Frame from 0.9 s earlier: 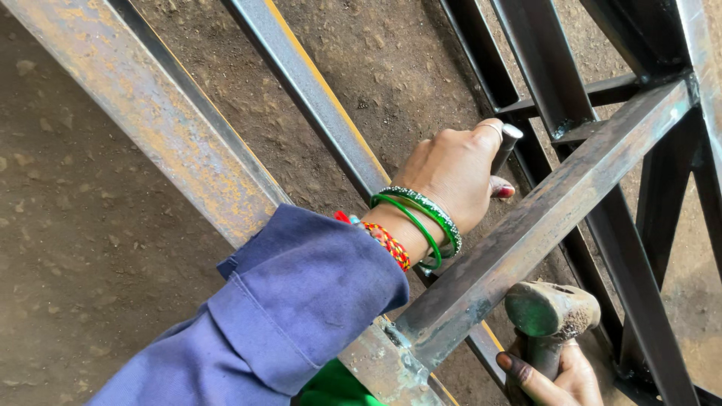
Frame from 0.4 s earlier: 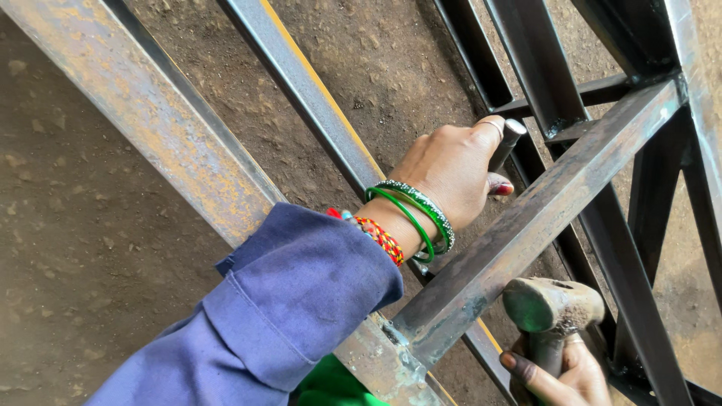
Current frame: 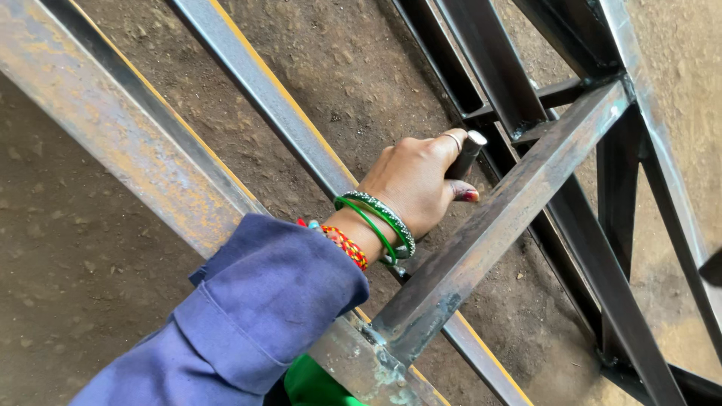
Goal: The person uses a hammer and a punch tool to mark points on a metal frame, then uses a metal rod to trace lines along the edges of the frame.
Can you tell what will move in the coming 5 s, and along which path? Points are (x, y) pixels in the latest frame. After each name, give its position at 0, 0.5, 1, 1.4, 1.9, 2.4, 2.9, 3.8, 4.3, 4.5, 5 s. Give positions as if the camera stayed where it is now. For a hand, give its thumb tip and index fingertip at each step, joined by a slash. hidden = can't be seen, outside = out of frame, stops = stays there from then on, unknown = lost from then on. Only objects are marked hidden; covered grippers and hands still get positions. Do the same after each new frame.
steel drill-bit punch: (455, 175) (447, 174) (452, 172) (446, 172) (444, 188) (425, 177) (408, 175) (362, 147) (408, 168) (398, 161) (390, 167)
worn metal hammer: (713, 268) (650, 123) (655, 215) (644, 209) (657, 103) (598, 218) (537, 276) (493, 288) (490, 294) (487, 292) (484, 294)
left hand: (474, 186)/(460, 149) (476, 174)/(459, 148) (475, 174)/(454, 144) (472, 175)/(449, 142) (462, 187)/(446, 160) (442, 167)/(421, 148) (420, 158)/(403, 148) (381, 155)/(376, 145) (429, 151)/(393, 132) (423, 145)/(388, 119) (415, 148)/(379, 130)
right hand: (604, 227)/(626, 178) (597, 178)/(606, 185) (608, 252)/(619, 261) (601, 247)/(607, 251) (592, 181)/(606, 179) (567, 270)/(580, 238) (522, 324)/(525, 276) (484, 327)/(489, 279) (479, 328)/(484, 280) (477, 328)/(482, 285) (472, 331)/(478, 288)

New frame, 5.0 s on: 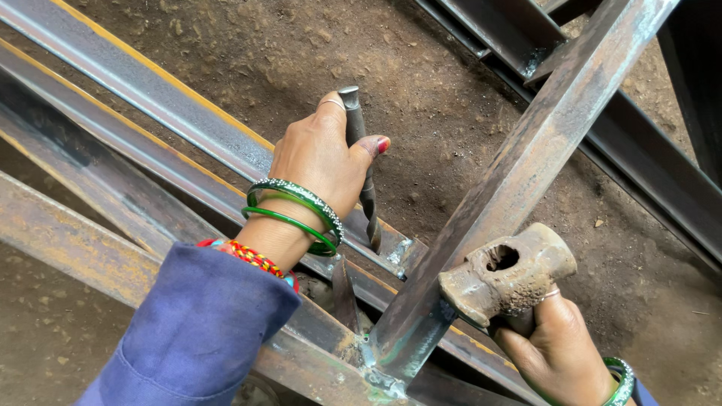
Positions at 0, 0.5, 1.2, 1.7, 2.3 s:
steel drill-bit punch: (362, 167) (358, 166) (441, 188) (382, 156) (402, 150)
worn metal hammer: (510, 286) (522, 287) (527, 284) (540, 278) (544, 267)
left hand: (385, 140)/(342, 128) (374, 134)/(335, 129) (432, 199)/(444, 185) (404, 144)/(385, 135) (409, 145)/(388, 117)
right hand: (499, 328)/(502, 281) (511, 329)/(511, 279) (510, 324)/(512, 278) (519, 320)/(524, 270) (523, 315)/(529, 267)

